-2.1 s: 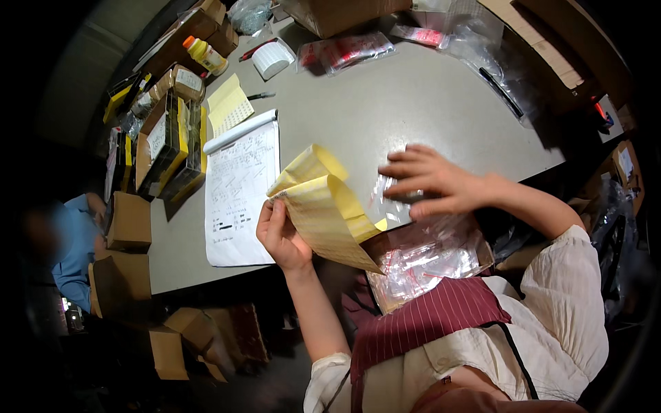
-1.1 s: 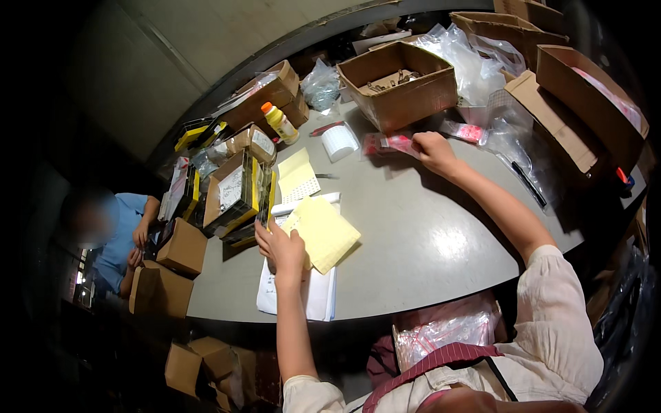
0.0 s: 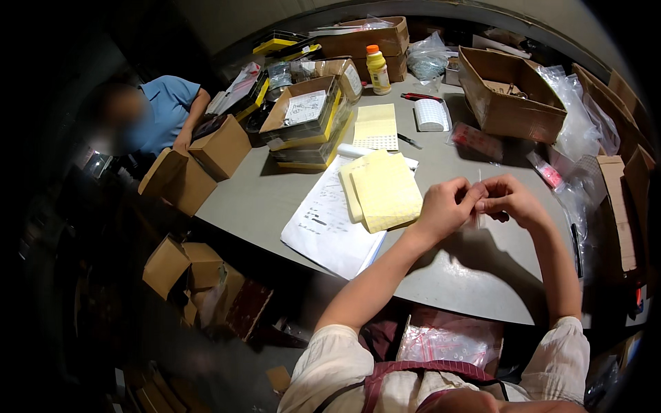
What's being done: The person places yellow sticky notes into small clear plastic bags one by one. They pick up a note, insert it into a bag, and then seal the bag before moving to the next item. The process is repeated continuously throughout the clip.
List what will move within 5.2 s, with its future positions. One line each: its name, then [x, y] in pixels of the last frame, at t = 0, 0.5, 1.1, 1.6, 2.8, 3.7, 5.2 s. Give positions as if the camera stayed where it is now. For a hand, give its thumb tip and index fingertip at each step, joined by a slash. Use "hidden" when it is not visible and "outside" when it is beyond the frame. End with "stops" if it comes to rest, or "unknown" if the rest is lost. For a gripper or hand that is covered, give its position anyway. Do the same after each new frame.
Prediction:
yellow sticker sheet: [388, 192] [388, 192] [388, 192] [388, 192] [388, 192] [388, 192] [334, 220]
yellow sticker sheet: [353, 188] [353, 188] [353, 188] [353, 188] [353, 188] [353, 188] [313, 168]
clear packet with red print: [478, 203] [469, 221] [489, 173] [458, 189] [452, 177] [419, 136] [422, 139]
stack of clear zip bags with red seals: hidden hidden hidden hidden hidden [477, 151] [434, 230]
left hand: [479, 188]/[469, 198] [465, 184]/[470, 202] [463, 172]/[494, 191] [427, 161]/[462, 171] [426, 148]/[459, 156] [467, 142]/[465, 139] [298, 195]/[293, 177]
right hand: [480, 205]/[480, 206] [477, 187]/[487, 204] [511, 173]/[508, 168] [479, 198]/[459, 174] [477, 186]/[481, 188] [502, 138]/[480, 147] [412, 235]/[401, 202]

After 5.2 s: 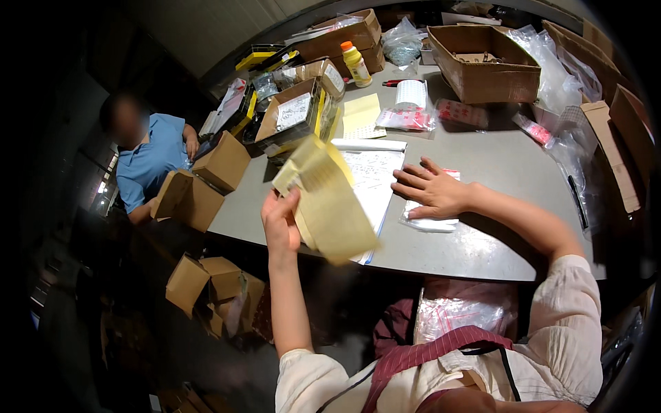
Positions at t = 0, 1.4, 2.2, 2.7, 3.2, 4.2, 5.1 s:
yellow sticker sheet: [333, 206] [445, 283] [440, 268] [465, 272] [480, 272] [490, 271] [485, 270]
yellow sticker sheet: [308, 165] [431, 234] [443, 227] [467, 230] [480, 229] [483, 232] [487, 233]
stack of clear zip bags with red seals: [432, 204] [457, 200] stops
left hand: [298, 192]/[291, 177] [435, 243]/[429, 230] [426, 235]/[422, 224] [451, 238]/[450, 227] [463, 239]/[462, 227] stops
right hand: [412, 212]/[397, 184] [455, 248]/[453, 236] [508, 194]/[514, 188] [518, 201]/[519, 189] [518, 224]/[518, 211] [516, 202]/[517, 200] [524, 199]/[530, 187]

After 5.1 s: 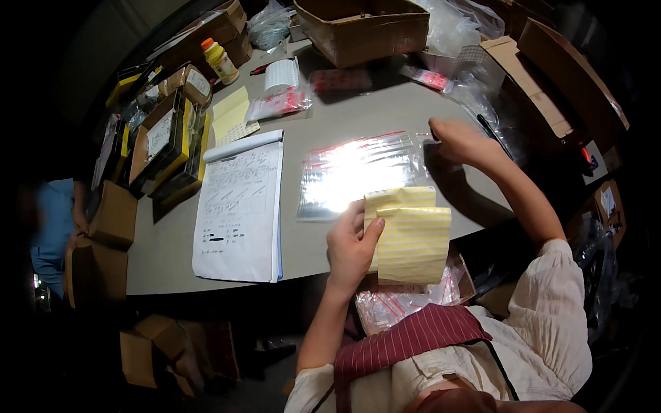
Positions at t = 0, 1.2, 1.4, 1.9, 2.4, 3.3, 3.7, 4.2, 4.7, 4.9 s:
yellow sticker sheet: [401, 198] [400, 205] [400, 205] [399, 202] [399, 203] [397, 201] [399, 204] [394, 208] [393, 204] [385, 205]
small bunch of stickered zip bags: [434, 153] [453, 149] [450, 152] [445, 150] [446, 150] [449, 153] [470, 147] stops
left hand: [379, 219]/[375, 201] [376, 224]/[372, 210] [377, 224]/[372, 210] [373, 224]/[369, 209] [375, 224]/[371, 211] [373, 224]/[369, 209] [374, 223]/[370, 211] [373, 225]/[367, 214] [368, 224]/[363, 211] [359, 226]/[351, 211]
right hand: [433, 151]/[437, 137] [454, 153]/[453, 143] [485, 153]/[487, 148] [460, 148]/[460, 140] [474, 146]/[476, 133] [466, 164]/[452, 143] [450, 175]/[451, 158] [440, 210]/[437, 197] [443, 188]/[443, 182] [448, 200]/[446, 190]

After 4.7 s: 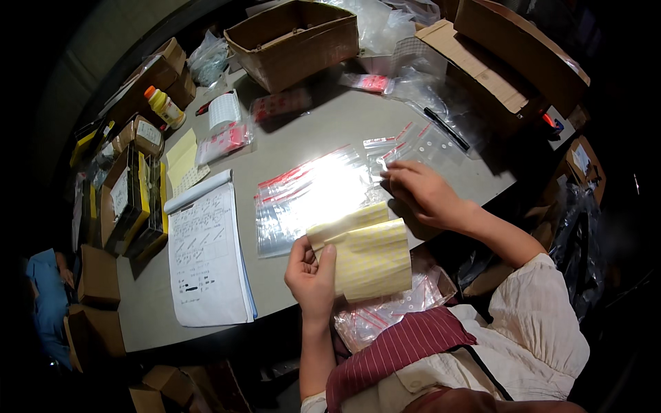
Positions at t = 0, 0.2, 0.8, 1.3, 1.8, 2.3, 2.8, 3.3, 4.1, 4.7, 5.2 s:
yellow sticker sheet: [372, 261] [369, 260] [339, 264] [319, 300] [284, 318] [320, 285] [314, 269] [316, 259] [328, 276] [335, 277] [337, 279]
yellow sticker sheet: [351, 221] [343, 225] [294, 223] [284, 239] [230, 263] [285, 249] [266, 231] [240, 251] stops
small bunch of stickered zip bags: [408, 155] [408, 155] [396, 174] [419, 192] [403, 206] hidden hidden hidden hidden hidden hidden
left hand: [329, 248]/[321, 235] [318, 253]/[308, 239] [292, 256]/[276, 236] [277, 266]/[268, 240] [237, 294]/[230, 277] [264, 280]/[237, 267] [249, 256]/[230, 246] [298, 266]/[284, 250] [318, 282]/[325, 270] [323, 279]/[310, 266] [331, 277]/[328, 261]
right hand: [399, 194]/[398, 188] [407, 206]/[403, 196] [400, 177]/[398, 149] [429, 202]/[421, 175] [404, 231]/[395, 201] [403, 234]/[392, 225] [337, 243]/[343, 228] [337, 219]/[326, 213] [348, 270]/[326, 248] [355, 269]/[349, 251] [358, 265]/[350, 251]

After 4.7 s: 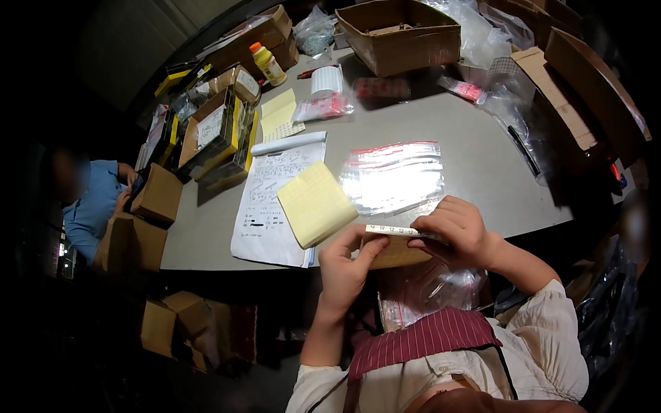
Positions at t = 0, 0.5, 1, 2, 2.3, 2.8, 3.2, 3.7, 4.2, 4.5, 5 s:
yellow sticker sheet: [398, 246] [399, 247] [402, 250] [334, 267] [318, 269] [349, 300] [357, 290] [358, 260] [375, 261] [372, 263] [369, 263]
yellow sticker sheet: [316, 204] [316, 204] [316, 204] [322, 204] [300, 231] [349, 260] [347, 239] [354, 232] [351, 232] [349, 234] [345, 231]
left hand: [387, 244]/[379, 231] [395, 244]/[397, 230] [385, 245]/[384, 234] [315, 262]/[312, 255] [301, 271]/[295, 265] [335, 288]/[331, 278] [342, 283]/[339, 272] [341, 250]/[334, 239] [349, 254]/[344, 242] [347, 252]/[345, 239] [347, 249]/[343, 233]
right hand: [417, 245]/[417, 225] [421, 241]/[418, 226] [421, 244]/[424, 231] [318, 191]/[314, 162] [310, 214]/[309, 195] [352, 248]/[336, 250] [352, 240]/[336, 208] [368, 239]/[345, 218] [370, 232]/[349, 217] [370, 233]/[350, 220] [370, 228]/[363, 212]

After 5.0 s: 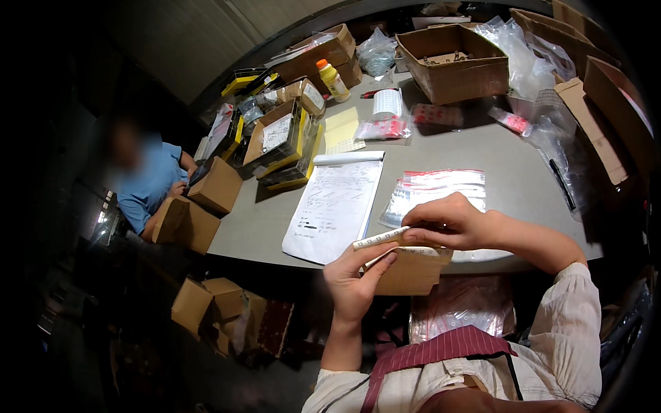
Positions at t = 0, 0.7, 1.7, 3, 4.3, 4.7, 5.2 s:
yellow sticker sheet: [407, 272] [405, 258] [404, 253] [407, 263] [411, 260] stops
yellow sticker sheet: [390, 241] [392, 224] [402, 214] [410, 221] [414, 222] stops
clear zip bag with red seal: hidden hidden hidden [463, 202] [490, 200] [492, 200] [484, 197]
left hand: [390, 257]/[388, 242] [381, 244]/[378, 232] [383, 235]/[380, 227] [385, 225]/[386, 223] [388, 230]/[388, 228] [388, 230]/[389, 228] [395, 236]/[395, 233]
right hand: [413, 241]/[408, 227] [413, 217]/[416, 215] [425, 200]/[416, 185] [453, 188]/[451, 181] [511, 206]/[512, 202] [509, 198]/[513, 187] [486, 196]/[477, 183]

